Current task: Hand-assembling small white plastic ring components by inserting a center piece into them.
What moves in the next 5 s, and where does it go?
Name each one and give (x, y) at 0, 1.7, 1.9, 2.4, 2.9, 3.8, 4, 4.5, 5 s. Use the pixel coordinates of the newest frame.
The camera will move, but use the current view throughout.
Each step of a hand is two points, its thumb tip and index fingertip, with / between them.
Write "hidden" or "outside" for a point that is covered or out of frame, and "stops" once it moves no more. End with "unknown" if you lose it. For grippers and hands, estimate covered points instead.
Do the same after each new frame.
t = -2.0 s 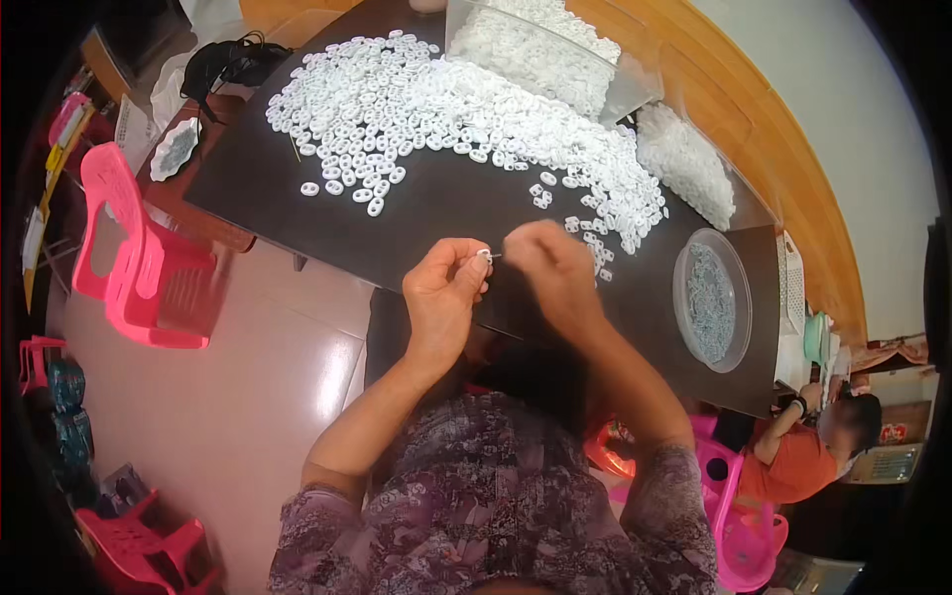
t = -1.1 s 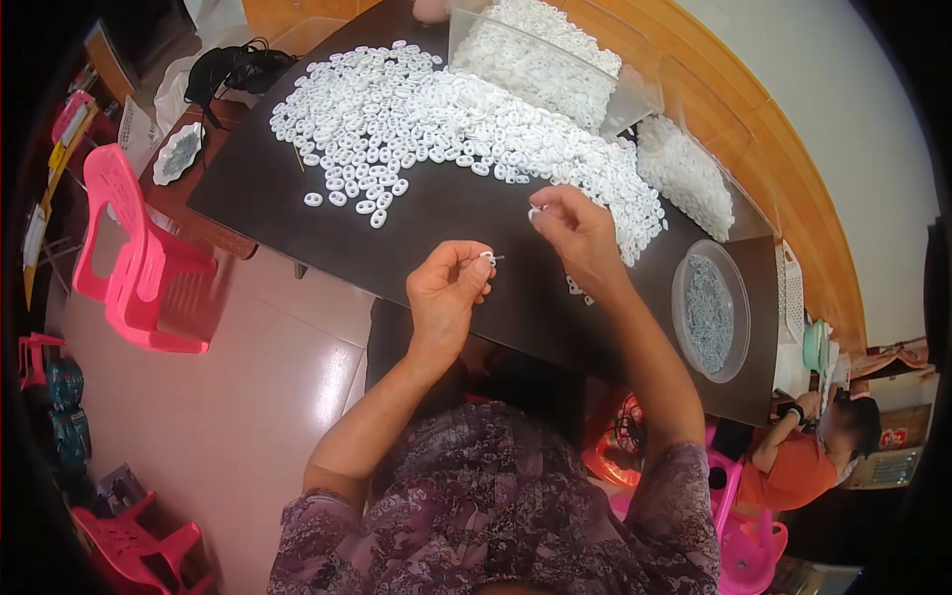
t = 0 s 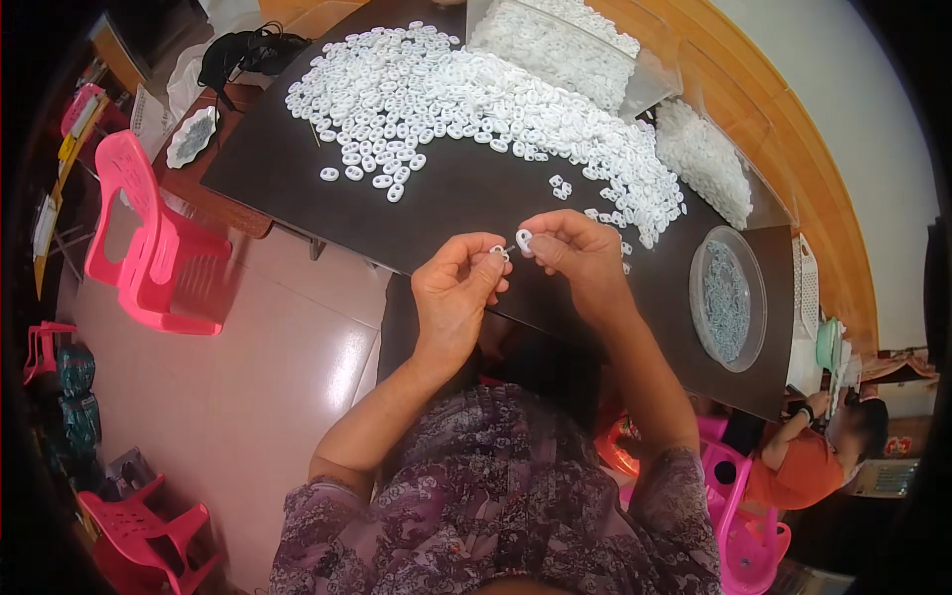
white oval plastic ring: (524, 241) (502, 250) (502, 250) (502, 254) (502, 252) (503, 252) (503, 254) (507, 258) (505, 266)
right hand: (536, 240)/(525, 231) (521, 251)/(511, 241) (520, 251)/(510, 241) (519, 255)/(510, 245) (513, 263)/(507, 246) (510, 274)/(508, 241) (510, 274)/(509, 242) (510, 275)/(514, 246) (511, 274)/(513, 250)

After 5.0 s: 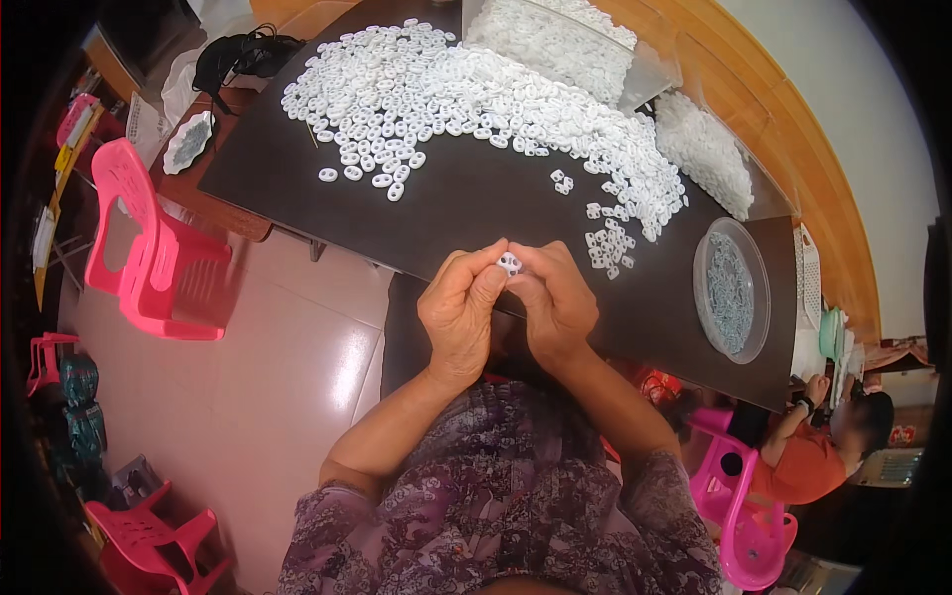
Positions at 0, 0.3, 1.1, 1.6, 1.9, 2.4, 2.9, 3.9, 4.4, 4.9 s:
left hand: (503, 269)/(502, 244) (495, 264)/(497, 243) (496, 274)/(499, 257) (488, 262)/(495, 250) (483, 272)/(494, 254) (495, 270)/(495, 259) (490, 244)/(487, 216) (551, 170)/(550, 165) (538, 174)/(538, 161) (545, 197)/(547, 198)
right hand: (515, 271)/(516, 247) (506, 275)/(513, 247) (499, 280)/(514, 260) (497, 271)/(510, 251) (495, 276)/(506, 255) (495, 275)/(508, 262) (705, 167)/(703, 161) (737, 242)/(738, 235) (691, 256)/(694, 257) (718, 258)/(719, 256)

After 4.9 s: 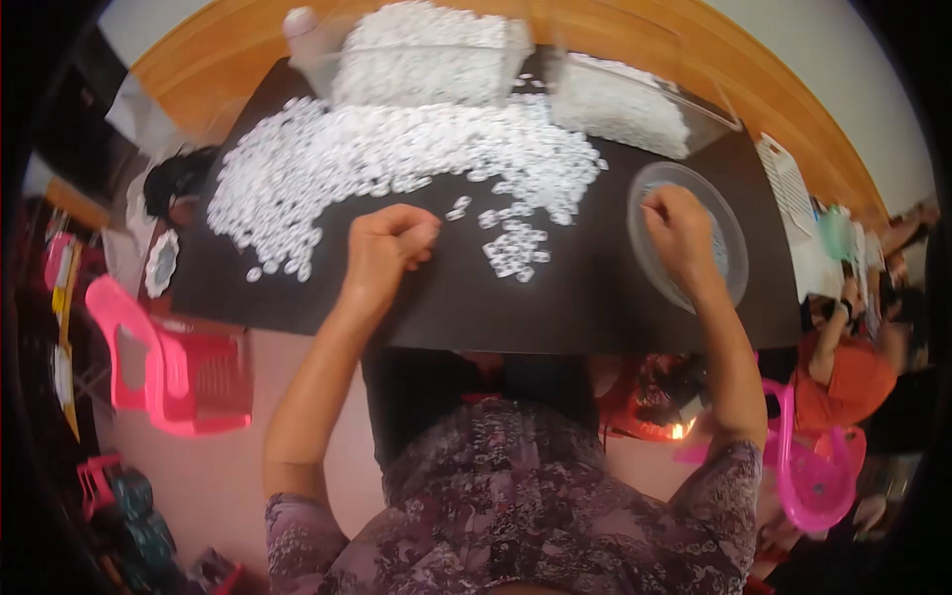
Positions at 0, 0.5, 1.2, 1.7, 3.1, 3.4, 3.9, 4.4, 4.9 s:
white plastic center piece: hidden (407, 283) (387, 294) (391, 310) (384, 315) (385, 318) (397, 308) (392, 290) (386, 290)
small metal spring: hidden hidden (420, 290) (421, 301) (409, 306) (411, 309) (414, 302) (414, 284) (406, 282)
left hand: (430, 227)/(435, 226) (415, 275)/(421, 271) (400, 293)/(401, 281) (404, 306)/(408, 301) (397, 310)/(400, 304) (397, 313)/(393, 306) (404, 309)/(402, 301) (400, 288)/(404, 278) unknown
right hand: (648, 211)/(648, 209) (446, 276)/(437, 268) (434, 298)/(429, 285) (429, 304)/(425, 292) (415, 307)/(414, 296) (416, 310)/(418, 306) (423, 297)/(426, 297) (489, 169)/(486, 162) (480, 191)/(476, 183)

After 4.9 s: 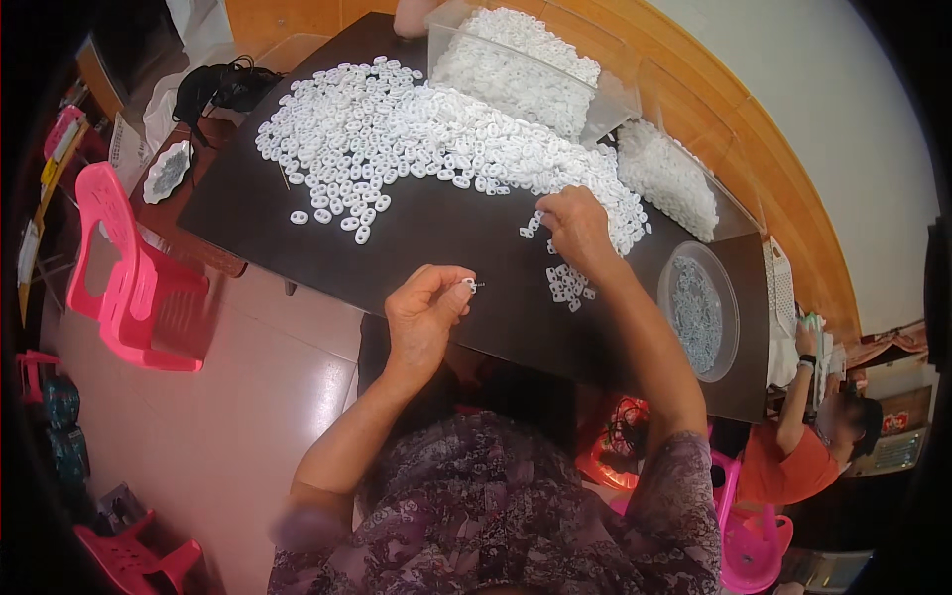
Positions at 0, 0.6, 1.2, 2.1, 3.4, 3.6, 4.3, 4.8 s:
white plastic center piece: (465, 281) (461, 278) (453, 282) (452, 294) stops
small metal spring: (477, 280) (472, 276) (467, 282) (462, 290) (458, 291) (458, 292) hidden hidden
white oval plastic ring: hidden (504, 251) (470, 284) (470, 275) (467, 280) (469, 280) (460, 289) (462, 292)
right hand: (546, 217)/(545, 209) (509, 255)/(500, 236) (480, 276)/(471, 281) (481, 276)/(474, 267) (478, 284)/(471, 273) (479, 280)/(470, 273) (471, 293)/(466, 282) (472, 300)/(467, 288)

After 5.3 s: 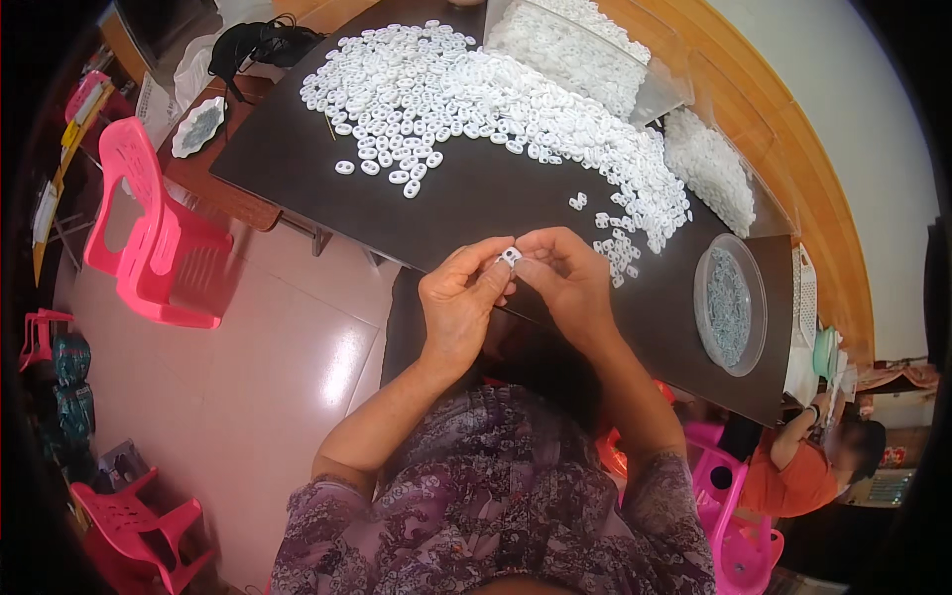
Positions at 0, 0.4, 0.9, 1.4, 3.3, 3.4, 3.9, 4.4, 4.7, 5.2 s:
white oval plastic ring: (510, 256) (511, 249) (516, 255) (517, 266) hidden (766, 138) hidden hidden hidden hidden
white plastic center piece: (574, 202) (574, 202) (574, 202) (574, 202) (574, 202) (574, 202) (575, 219) (576, 238) (585, 264) (575, 282)
left hand: (504, 263)/(508, 240) (501, 255)/(507, 237) (507, 262)/(512, 237) (508, 270)/(513, 249) (523, 232)/(527, 213) (535, 204)/(542, 191) (560, 204)/(554, 198) (570, 235)/(562, 234) (579, 254)/(577, 247) (570, 268)/(565, 273)
right hand: (520, 264)/(518, 248) (516, 273)/(516, 240) (519, 276)/(527, 248) (522, 279)/(526, 251) (736, 165)/(737, 154) (774, 138)/(775, 131) (764, 205)/(767, 201) (703, 287)/(705, 283) (692, 283)/(694, 282) (705, 274)/(706, 276)

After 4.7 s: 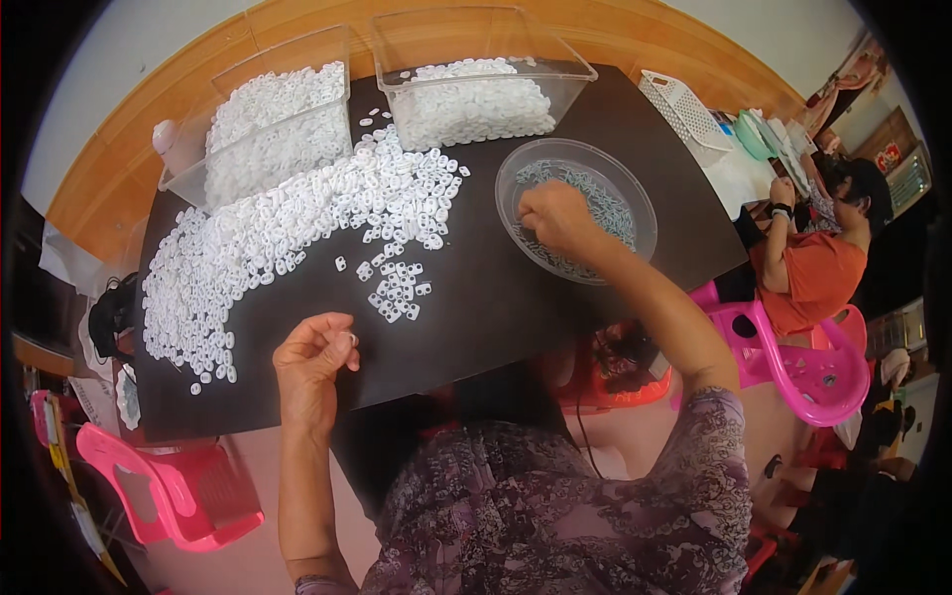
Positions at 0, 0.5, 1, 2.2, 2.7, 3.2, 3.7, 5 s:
white plastic center piece: (353, 339) (360, 357) (357, 357) (357, 361) (354, 362) (345, 372) stops
small metal spring: hidden hidden hidden (541, 200) (367, 346) (355, 366) (347, 372) (347, 374)
left hand: (348, 332)/(347, 324) (352, 348)/(357, 351) (345, 348)/(353, 349) (357, 361)/(359, 349) (352, 367)/(354, 356) (340, 374)/(347, 369) (339, 375)/(346, 370) (340, 382)/(343, 383)
right hand: (525, 222)/(527, 219) (532, 203)/(535, 203) (532, 204)/(534, 201) (550, 200)/(545, 192) (377, 345)/(365, 333) (361, 366)/(351, 352) (354, 373)/(347, 361) (353, 376)/(344, 363)

